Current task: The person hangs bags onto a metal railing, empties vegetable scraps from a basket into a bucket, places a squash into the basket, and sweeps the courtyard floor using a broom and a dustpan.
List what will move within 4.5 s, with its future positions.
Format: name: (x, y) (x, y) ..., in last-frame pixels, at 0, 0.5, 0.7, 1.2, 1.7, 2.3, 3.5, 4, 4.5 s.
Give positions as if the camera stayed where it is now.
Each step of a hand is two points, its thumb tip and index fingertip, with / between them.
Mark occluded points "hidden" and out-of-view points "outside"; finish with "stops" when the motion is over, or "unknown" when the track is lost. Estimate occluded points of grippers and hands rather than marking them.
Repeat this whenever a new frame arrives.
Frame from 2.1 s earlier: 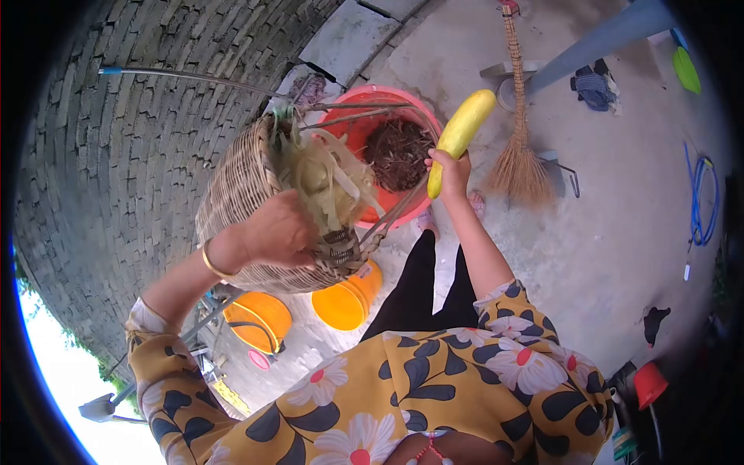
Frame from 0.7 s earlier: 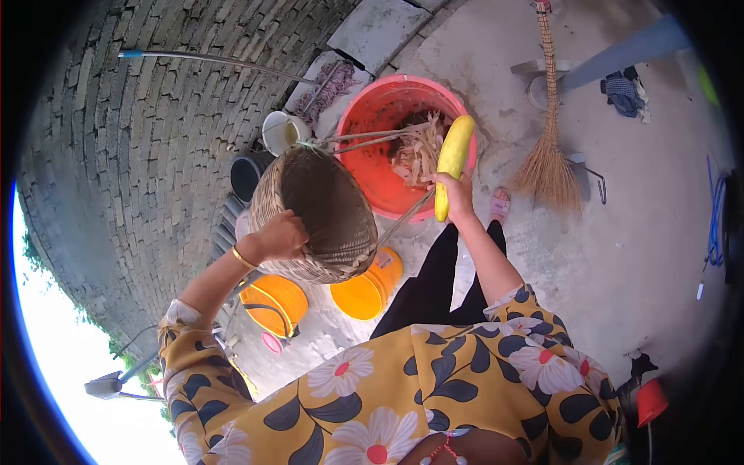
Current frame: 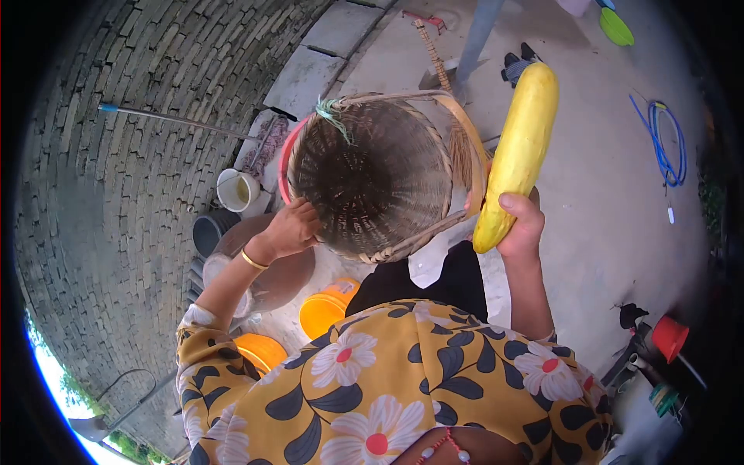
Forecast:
woven wicker basket: (372, 177) (636, 247) (686, 281) (694, 299) (689, 286) (704, 263) hidden hidden hidden
long yellow squash: (520, 155) (690, 289) (697, 315) (703, 330) (692, 324) (706, 293) hidden hidden hidden
left hand: (320, 243)/(319, 229) (560, 252)/(567, 241) (624, 253)/(636, 246) (685, 228)/(688, 226) (704, 190)/(703, 187) (695, 157)/(692, 155) unknown
right hand: (511, 201)/(493, 166) (678, 307)/(679, 285) (692, 322)/(691, 306) (703, 327)/(700, 327) (694, 324)/(691, 320) (707, 293)/(704, 290) unknown

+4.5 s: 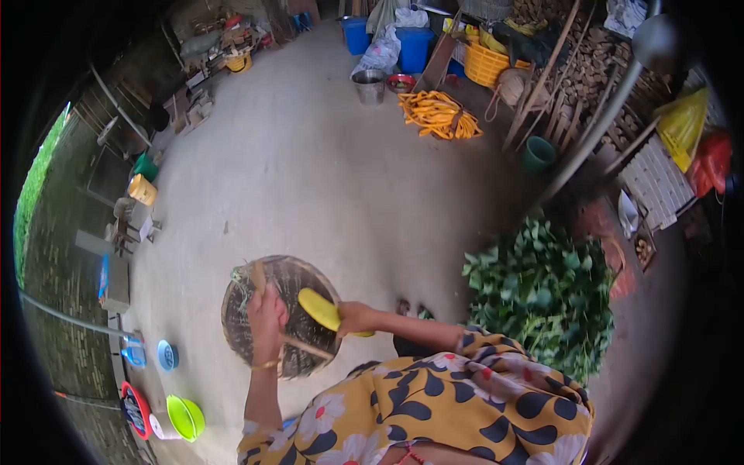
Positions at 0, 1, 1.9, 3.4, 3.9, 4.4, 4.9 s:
woven wicker basket: (282, 315) (365, 61) (384, 68) hidden hidden hidden hidden
long yellow squash: (331, 315) (366, 65) (388, 70) hidden hidden hidden hidden
left hand: (271, 288)/(274, 300) (362, 52)/(360, 57) (384, 68)/(383, 70) unknown
right hand: (343, 336)/(344, 322) (451, 131)/(453, 131) (426, 93)/(428, 98) unknown

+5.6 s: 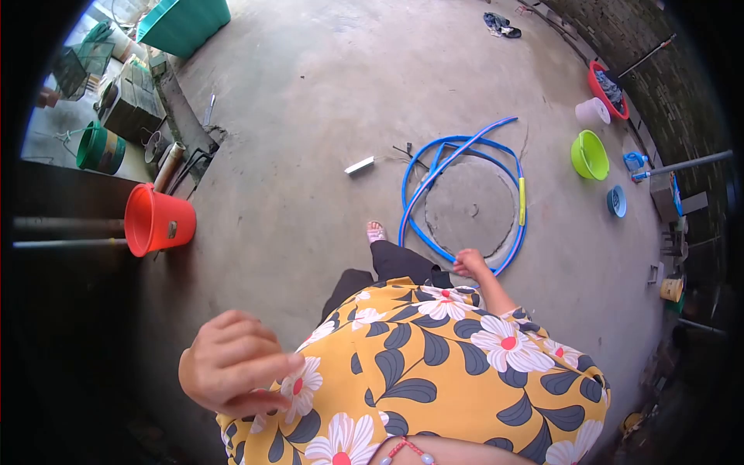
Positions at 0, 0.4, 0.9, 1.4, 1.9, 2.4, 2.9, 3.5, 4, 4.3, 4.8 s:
left hand: (295, 403)/(305, 375) (226, 181)/(233, 152) (215, 113)/(224, 98) (240, 118)/(249, 108) (255, 96)/(262, 87) (253, 94)/(259, 87) (317, 31)/(319, 30) outside outside outside outside
right hand: (459, 260)/(458, 258) (429, 162)/(429, 161) (377, 208)/(379, 209) (403, 179)/(407, 181) (385, 204)/(388, 205) (384, 164)/(386, 167) (427, 102)/(426, 106) (452, 5)/(452, 8) outside outside outside

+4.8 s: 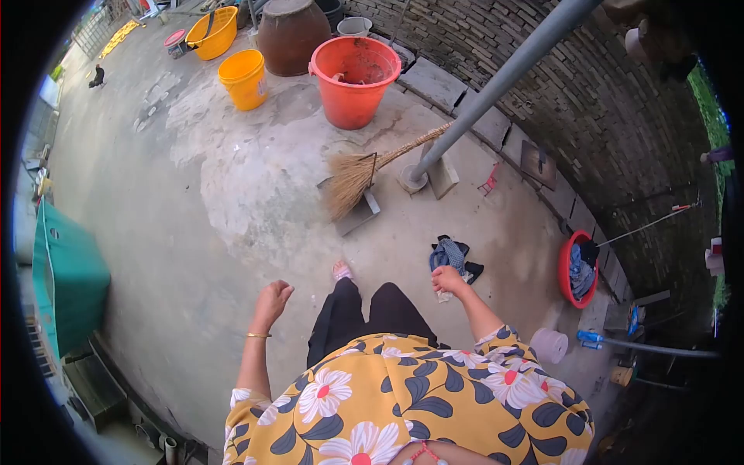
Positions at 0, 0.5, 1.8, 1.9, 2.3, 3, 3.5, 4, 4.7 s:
straw broom: (378, 162) (378, 162) (373, 161) (366, 151) (365, 137) (273, 183) (287, 99) (207, 168) (200, 154)
gray long-handled dustpan: (355, 209) (355, 209) (350, 201) (351, 210) (330, 248) (309, 348) (291, 288) (245, 251) (222, 232)
left hand: (292, 290)/(289, 291) (358, 180)/(352, 179) (364, 166)/(367, 170) (354, 183)/(360, 186) (332, 254)/(341, 253) (282, 347)/(286, 341) (241, 319)/(249, 311) (190, 243)/(198, 238) (171, 207)/(179, 213)
right hand: (434, 281)/(433, 277) (425, 154)/(422, 153) (434, 122)/(432, 119) (433, 113)/(432, 112) (416, 130)/(416, 127) (277, 177)/(279, 176) (273, 104)/(275, 104) (195, 151)/(197, 150) (202, 129)/(195, 129)

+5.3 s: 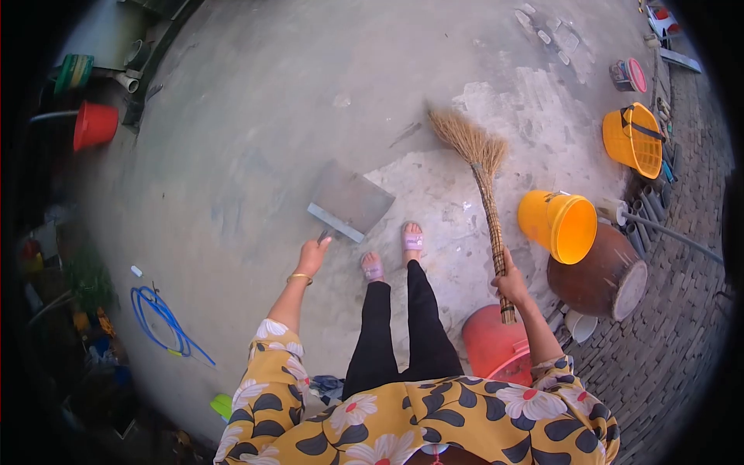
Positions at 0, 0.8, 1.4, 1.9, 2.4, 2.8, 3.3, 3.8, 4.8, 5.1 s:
straw broom: (485, 188) (474, 209) (480, 156) (483, 140) (552, 80) (587, 82) outside (616, 41) outside outside
gray long-handled dustpan: (350, 202) (348, 197) (303, 160) (303, 181) (328, 131) (383, 59) (448, 28) (491, 42) outside outside
left hand: (330, 240)/(324, 250) (309, 226)/(309, 235) (271, 221)/(273, 231) (267, 216)/(269, 227) (297, 164)/(297, 176) (337, 101)/(338, 113) (417, 51)/(427, 61) (482, 77)/(490, 86) outside outside
right hand: (496, 285)/(508, 252) (513, 326)/(517, 288) (514, 242)/(513, 210) (499, 220)/(505, 193) (547, 166)/(554, 155) (570, 89)/(573, 93) (558, 16)/(549, 17) (609, 46)/(611, 48) outside outside

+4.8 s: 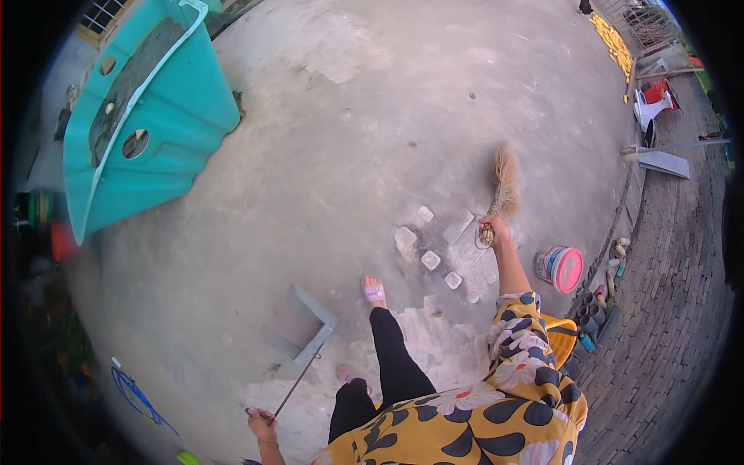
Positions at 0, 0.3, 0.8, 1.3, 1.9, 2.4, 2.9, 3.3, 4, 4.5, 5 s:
straw broom: (498, 203) (396, 207) (431, 152) (422, 122) (425, 87) (530, 50) (402, 44) outside outside outside (330, 20)
gray long-handled dustpan: (296, 325) (298, 295) (283, 280) (302, 213) (326, 183) (337, 179) (362, 135) (388, 106) (397, 30) (403, 9) (381, 140)
left hand: (253, 408)/(262, 413) (245, 388)/(255, 392) (245, 336)/(256, 342) (238, 292)/(250, 297) (267, 263)/(280, 268) (279, 253)/(297, 254) (318, 218)/(338, 218) (335, 138)/(351, 142) (396, 18)/(407, 22) (425, 20)/(435, 23) (449, 185)/(459, 178)
right hand: (478, 225)/(482, 220) (388, 286)/(406, 259) (456, 251)/(459, 222) (397, 159)/(402, 154) (471, 117)/(454, 117) (531, 67)/(531, 67) (431, 75)/(425, 72) (505, 22)/(501, 25) outside outside (415, 8)/(393, 10)

